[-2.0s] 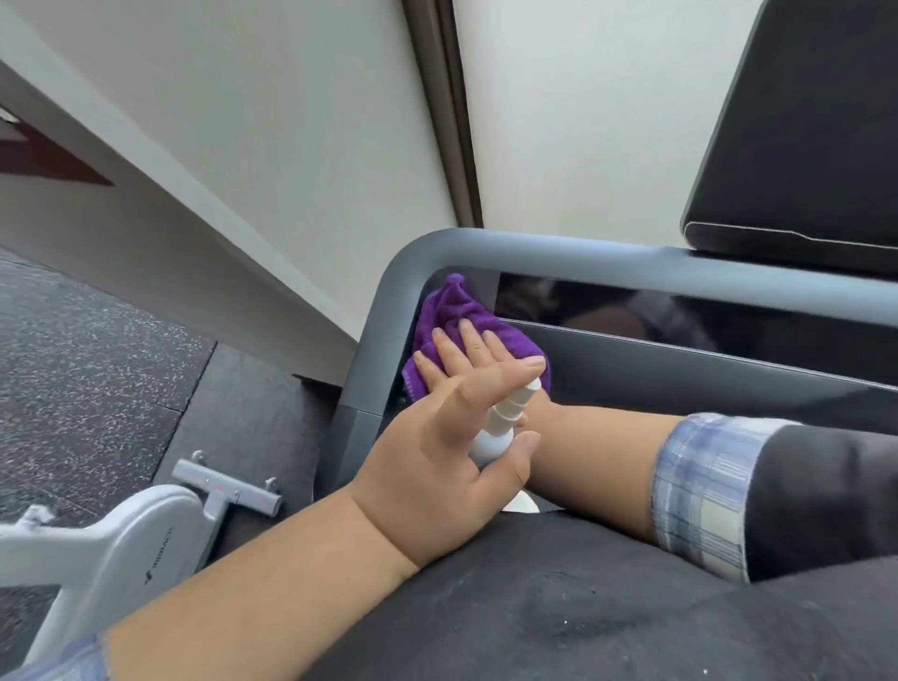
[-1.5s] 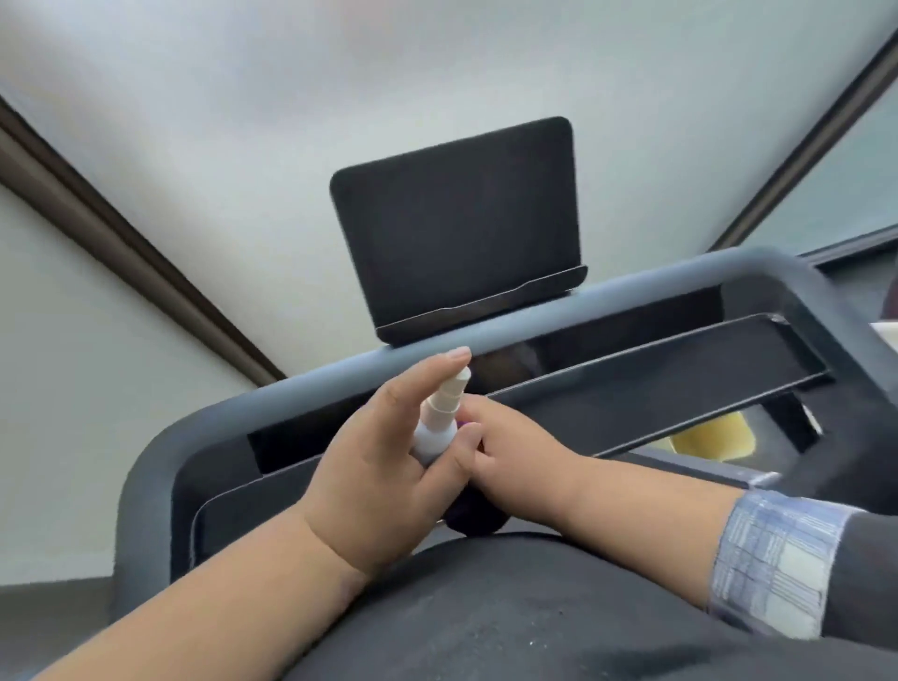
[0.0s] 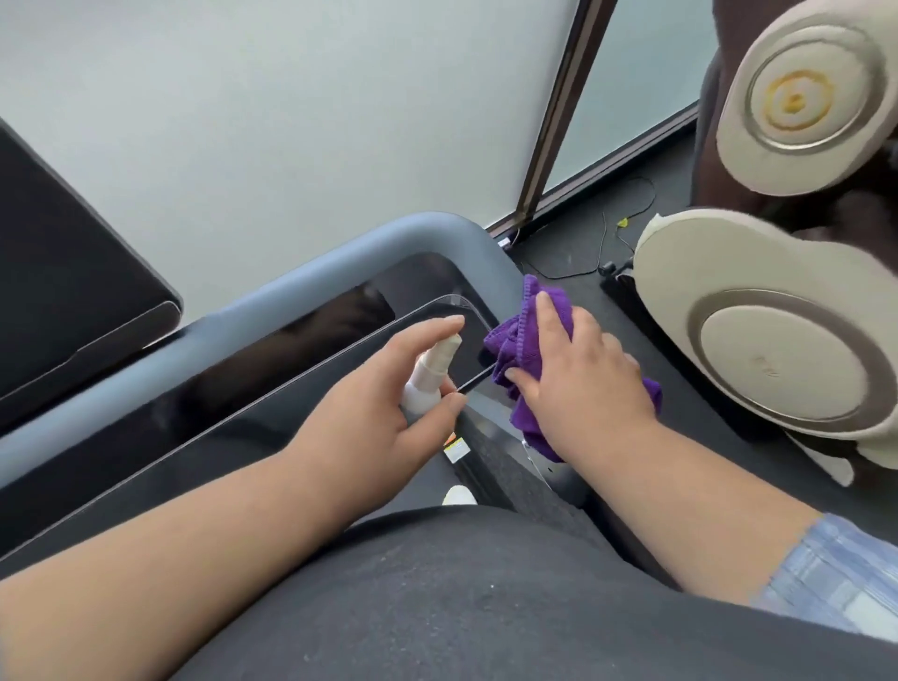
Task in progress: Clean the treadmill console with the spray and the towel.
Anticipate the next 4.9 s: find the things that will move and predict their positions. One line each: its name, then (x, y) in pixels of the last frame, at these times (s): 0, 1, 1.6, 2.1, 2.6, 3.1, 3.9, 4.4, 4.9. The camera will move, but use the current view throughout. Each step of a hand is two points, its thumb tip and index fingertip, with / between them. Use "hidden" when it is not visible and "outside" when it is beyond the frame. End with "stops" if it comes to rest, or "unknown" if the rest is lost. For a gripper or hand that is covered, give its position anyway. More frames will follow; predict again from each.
small white spray bottle with blue label: (422, 390) (413, 371) (471, 261) (505, 292) (543, 367) (450, 390) (296, 463) (362, 424) (330, 444)
purple towel: (540, 358) (469, 272) (503, 482) (532, 512) (579, 494) (549, 361) (472, 272) (509, 336) (460, 270)
left hand: (456, 396)/(471, 325) (448, 371)/(455, 300) (480, 272)/(491, 212) (506, 306)/(531, 260) (551, 379)/(576, 328) (474, 395)/(487, 333) (334, 459)/(325, 393) (391, 424)/(376, 354) (360, 438)/(339, 370)
right hand: (508, 368)/(549, 287) (446, 294)/(454, 217) (514, 517)/(496, 436) (528, 552)/(523, 464) (582, 527)/(591, 439) (514, 378)/(558, 297) (443, 284)/(463, 213) (494, 363)/(510, 279) (452, 297)/(431, 223)

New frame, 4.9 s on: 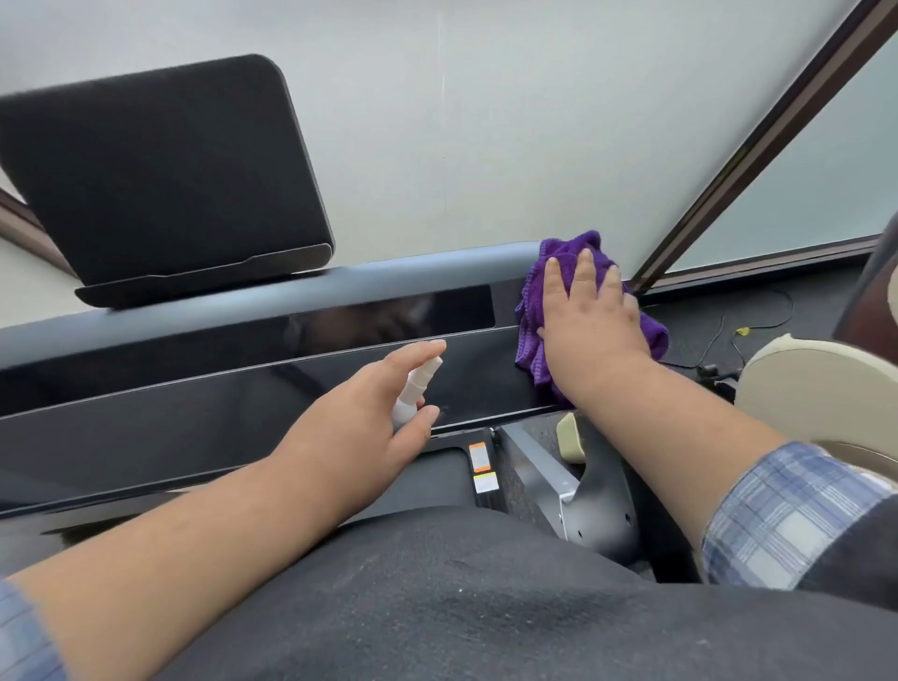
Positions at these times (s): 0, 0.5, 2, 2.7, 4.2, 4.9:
small white spray bottle with blue label: (408, 402) (410, 422) outside hidden hidden outside
purple towel: (568, 306) (401, 285) outside hidden hidden outside
left hand: (432, 409)/(441, 344) (432, 429)/(449, 357) outside unknown
right hand: (551, 327)/(558, 255) (388, 330)/(357, 270) outside unknown

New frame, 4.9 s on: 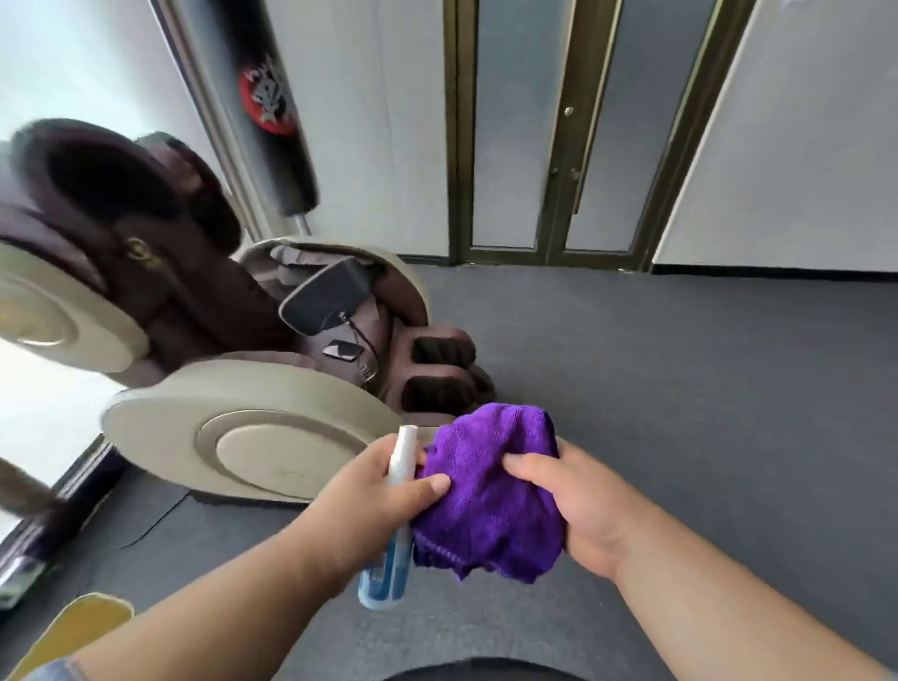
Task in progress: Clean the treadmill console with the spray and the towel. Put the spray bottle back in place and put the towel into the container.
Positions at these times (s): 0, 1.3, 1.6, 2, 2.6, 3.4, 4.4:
small white spray bottle with blue label: (391, 527) outside outside hidden hidden hidden hidden
purple towel: (491, 491) outside outside outside outside outside outside
left hand: (448, 482)/(439, 468) outside outside unknown
right hand: (502, 464)/(484, 438) outside outside outside outside outside outside

